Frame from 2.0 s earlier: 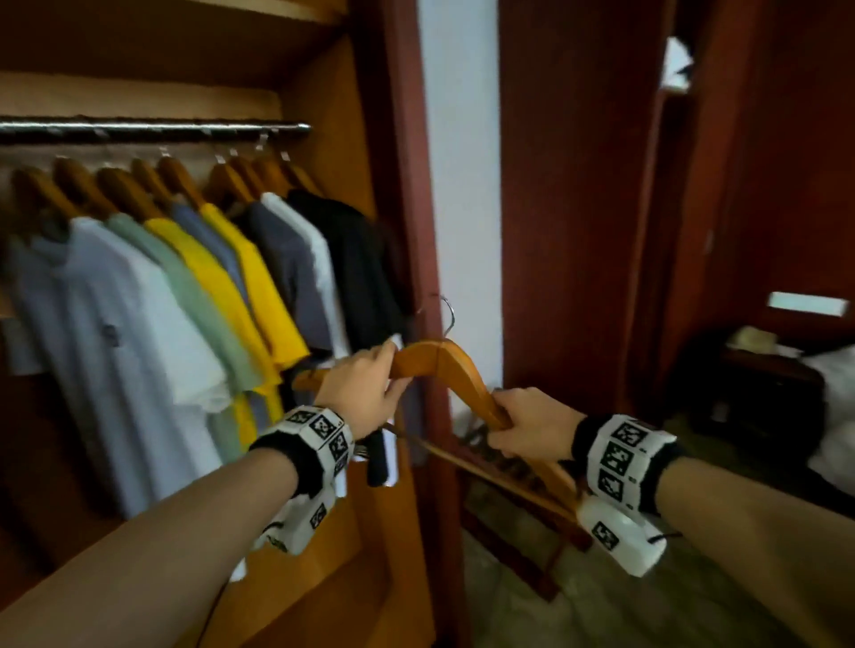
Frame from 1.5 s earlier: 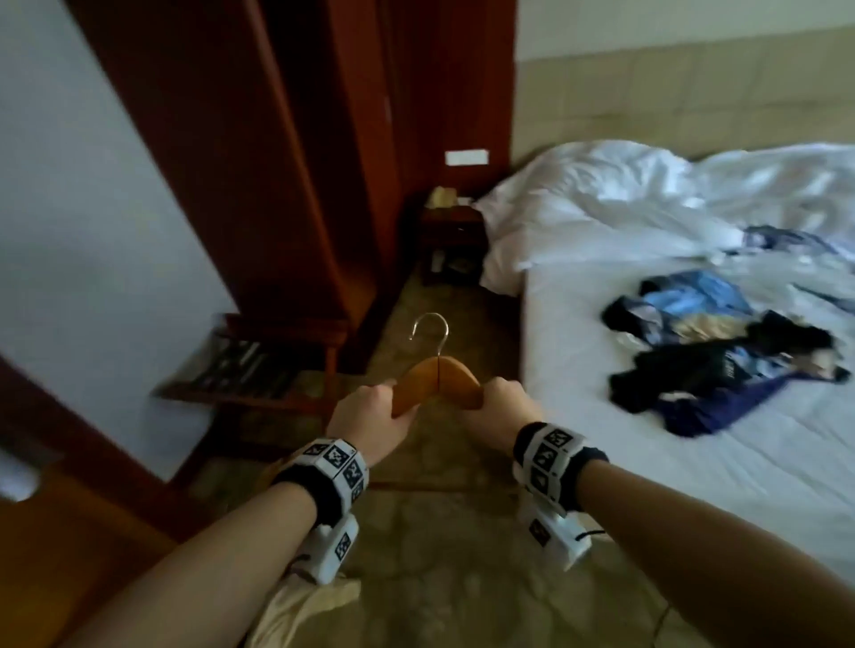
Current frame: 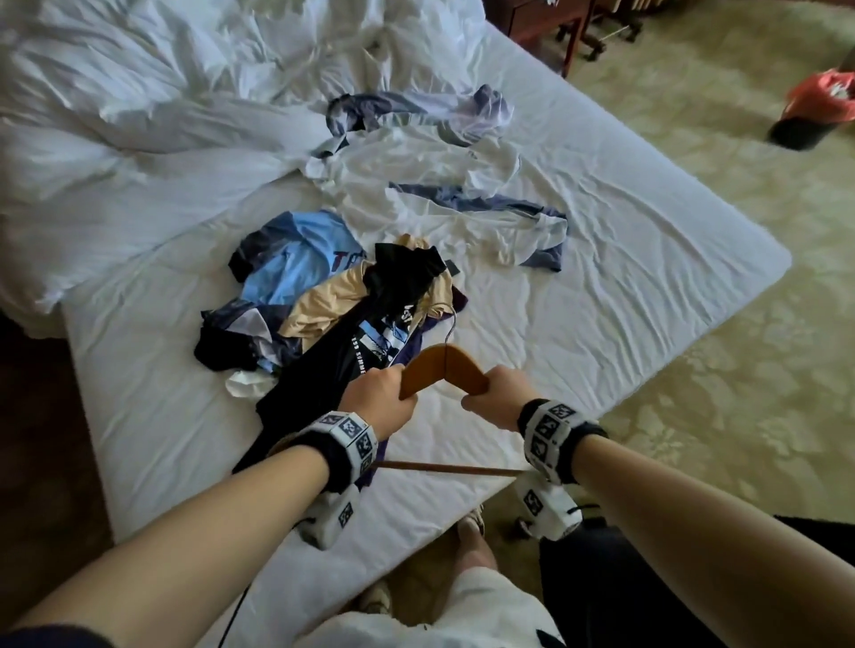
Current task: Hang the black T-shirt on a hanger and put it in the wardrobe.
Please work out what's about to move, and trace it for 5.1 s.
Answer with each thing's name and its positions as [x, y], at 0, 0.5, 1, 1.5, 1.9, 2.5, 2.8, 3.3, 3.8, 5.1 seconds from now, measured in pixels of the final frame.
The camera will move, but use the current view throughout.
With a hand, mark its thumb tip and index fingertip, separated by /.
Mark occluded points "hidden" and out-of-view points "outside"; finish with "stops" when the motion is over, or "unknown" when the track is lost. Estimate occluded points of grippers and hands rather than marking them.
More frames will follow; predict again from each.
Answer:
wooden hanger: [444, 366] [451, 308] [483, 270] [480, 279] [449, 255] [337, 61] outside outside outside outside
black printed T-shirt: [354, 347] [354, 347] [377, 346] [369, 365] [378, 361] [331, 256] [287, 170] [262, 156] [323, 209] [337, 210]
left hand: [414, 389]/[407, 391] [437, 318]/[433, 313] [420, 280]/[419, 253] [420, 291]/[418, 285] [418, 255]/[425, 249] [273, 33]/[287, 26] outside outside outside [105, 159]/[149, 128]
right hand: [466, 402]/[482, 408] [442, 282]/[446, 318] [487, 259]/[476, 277] [478, 271]/[472, 283] [438, 263]/[444, 246] [319, 98]/[306, 65] [261, 35]/outside outside outside outside

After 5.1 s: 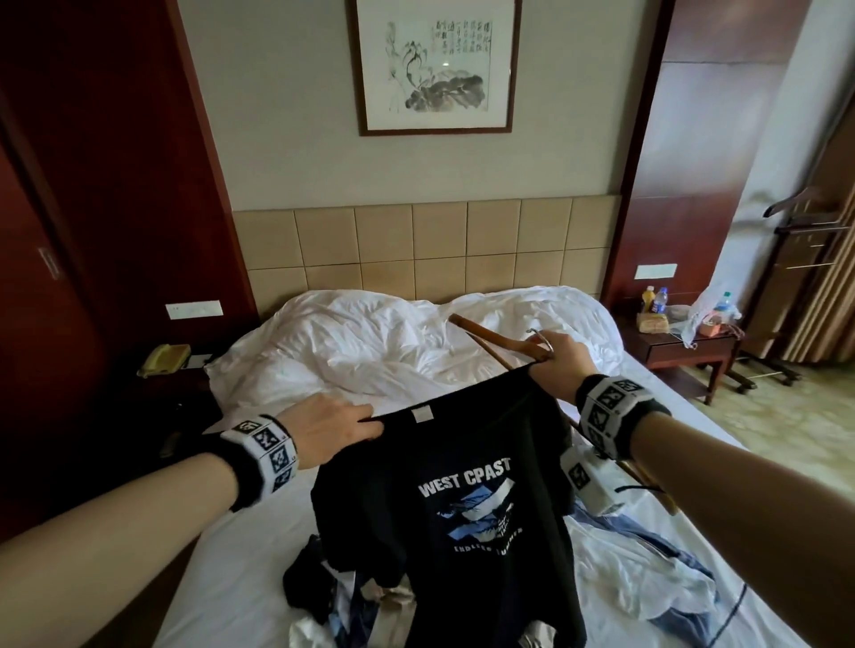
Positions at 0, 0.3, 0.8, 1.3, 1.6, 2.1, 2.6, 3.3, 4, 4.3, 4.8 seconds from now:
wooden hanger: [532, 350] [523, 348] [532, 351] [533, 375] [559, 337] [511, 279] [506, 382] [490, 361] [441, 291] [411, 261] [372, 259]
black printed T-shirt: [461, 508] [449, 499] [445, 492] [443, 502] [412, 503] [393, 493] [426, 492] [475, 513] [440, 487] [437, 457] [419, 434]
left hand: [335, 447]/[368, 436] [348, 379]/[362, 371] [363, 408]/[384, 372] [361, 391]/[397, 372] [381, 368]/[410, 351] [378, 363]/[408, 346] [317, 349]/[341, 323] [391, 377]/[406, 393] [418, 311]/[402, 327] [405, 279]/[362, 313] [379, 276]/[341, 309]
right hand: [540, 368]/[524, 346] [529, 365]/[515, 359] [539, 365]/[528, 363] [536, 397]/[523, 390] [534, 348]/[531, 338] [490, 276]/[480, 276] [476, 388]/[471, 387] [475, 387]/[477, 387] [456, 325]/[468, 318] [498, 335]/[511, 332] [545, 380]/[559, 373]

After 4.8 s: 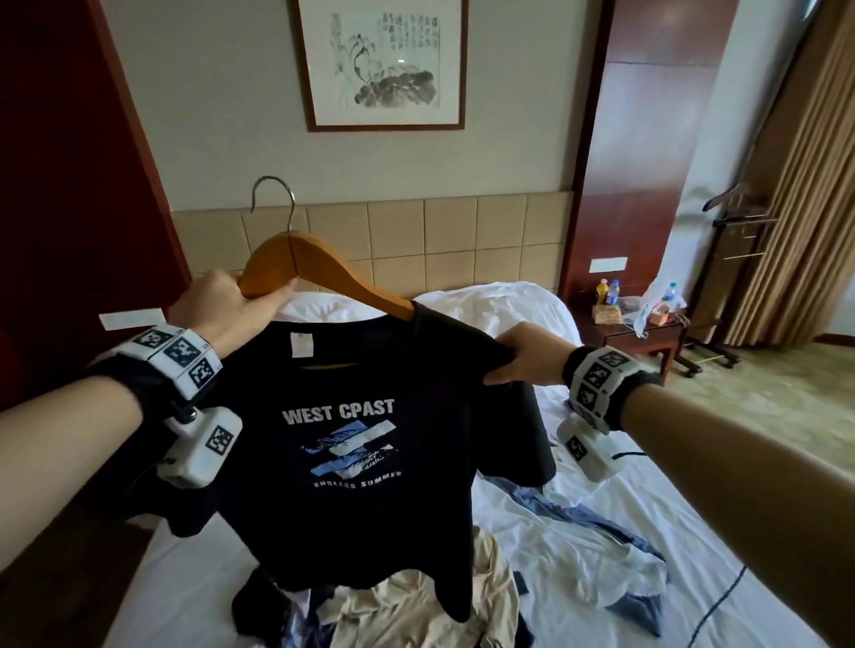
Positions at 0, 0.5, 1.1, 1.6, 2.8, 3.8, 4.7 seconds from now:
wooden hanger: [291, 259] [241, 245] [266, 263] [338, 309] [382, 296] outside hidden
black printed T-shirt: [350, 448] [331, 452] [330, 474] [395, 499] [415, 482] [43, 628] hidden
left hand: [299, 277]/[259, 316] [258, 266]/[215, 308] [276, 282]/[234, 319] [337, 351]/[310, 358] [191, 541]/[183, 510] outside unknown
right hand: [486, 381]/[498, 373] [497, 420]/[510, 408] [473, 408]/[482, 329] [365, 342]/[373, 334] [409, 326]/[409, 319] [4, 422]/[51, 397] unknown

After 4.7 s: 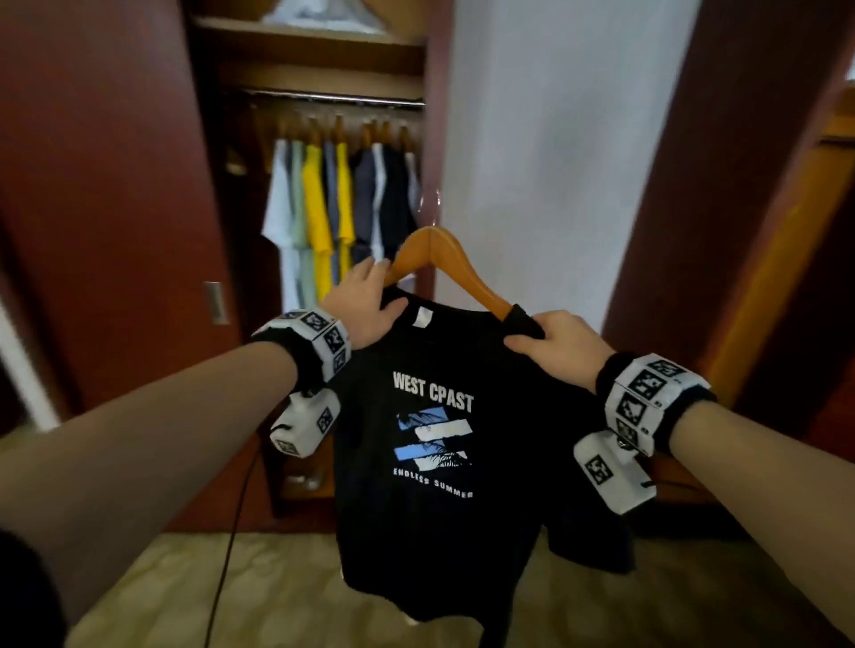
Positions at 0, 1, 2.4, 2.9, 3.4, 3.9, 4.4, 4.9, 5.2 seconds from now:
wooden hanger: [433, 247] [267, 177] [278, 120] [276, 123] [278, 125] [278, 125] [278, 125] [278, 125] hidden
black printed T-shirt: [441, 448] [297, 290] [293, 232] [299, 227] [302, 239] [302, 239] [302, 239] [302, 239] hidden
wooden hanger: hidden [263, 129] [263, 129] [262, 125] [256, 117] [252, 119] [254, 153] [364, 233] [499, 367]
left hand: [404, 298]/[383, 258] [265, 209]/[250, 187] [274, 154]/[261, 137] [282, 155]/[271, 151] [270, 140]/[264, 141] [257, 155]/[252, 140] [239, 186]/[235, 172] [369, 244]/[358, 240] [496, 380]/[484, 374]
right hand: [506, 339]/[524, 355] [290, 195]/[297, 203] [276, 138]/[282, 142] [281, 151]/[287, 149] [280, 150]/[292, 149] [246, 131]/[260, 151] [254, 198]/[259, 200] [368, 296]/[378, 295] [506, 413]/[523, 421]

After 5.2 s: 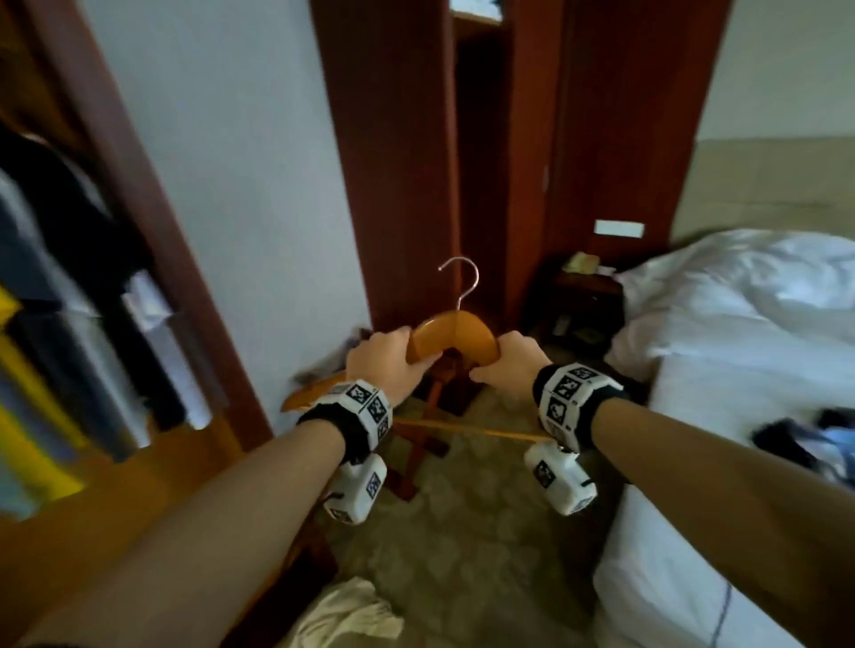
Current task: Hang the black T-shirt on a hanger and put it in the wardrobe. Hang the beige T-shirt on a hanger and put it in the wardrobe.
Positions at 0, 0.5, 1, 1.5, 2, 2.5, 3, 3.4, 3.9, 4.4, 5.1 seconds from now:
wooden hanger: [454, 334] outside outside outside outside outside outside outside outside outside outside
left hand: [447, 350]/[419, 355] [769, 568]/[760, 573] outside outside outside outside outside outside outside outside outside
right hand: [470, 373]/[485, 369] outside outside outside outside outside outside outside outside outside outside

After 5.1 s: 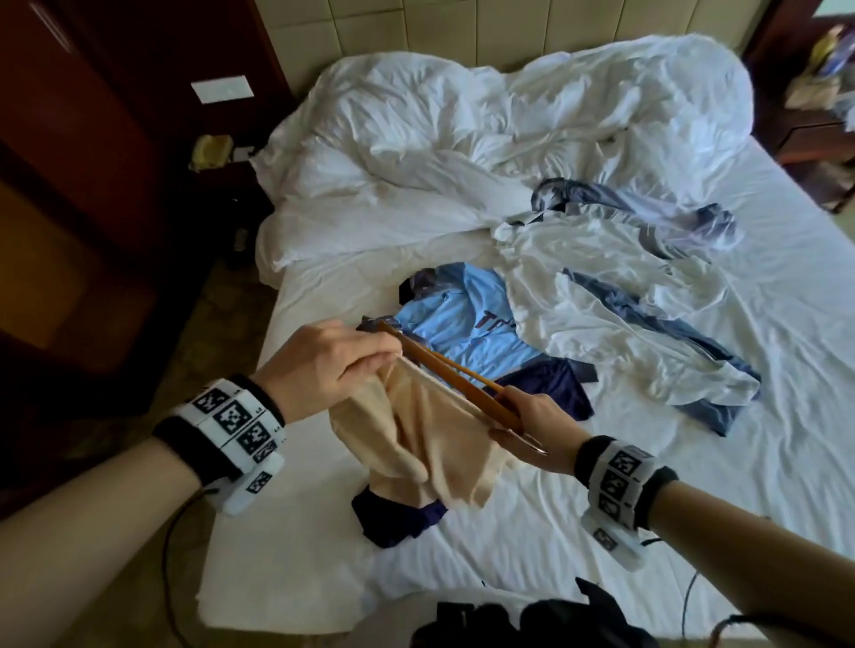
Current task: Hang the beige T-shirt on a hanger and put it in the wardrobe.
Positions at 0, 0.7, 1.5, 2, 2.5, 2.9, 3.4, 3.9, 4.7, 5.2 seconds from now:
wooden hanger: [494, 408] [529, 396] [521, 306] [469, 352] [528, 389] [527, 387] [526, 391] [493, 340] [474, 306] [392, 300]
beige T-shirt: [421, 434] [438, 447] [415, 431] [424, 447] [432, 441] [445, 441] [456, 441] [464, 442] [462, 425] [435, 409]
left hand: [390, 354]/[396, 352] [341, 403]/[344, 404] [384, 395]/[362, 394] [370, 396]/[384, 391] [319, 399]/[320, 396] [323, 387]/[317, 385] [343, 381]/[331, 383] [381, 394]/[385, 388] [453, 329]/[441, 317] [380, 323]/[357, 341]
right hand: [492, 430]/[496, 414] [523, 415]/[522, 409] [487, 343]/[477, 340] [457, 385]/[468, 388] [524, 423]/[544, 420] [534, 421]/[537, 412] [535, 425]/[547, 414] [482, 361]/[480, 355] [464, 328]/[464, 319] [555, 394]/[565, 385]

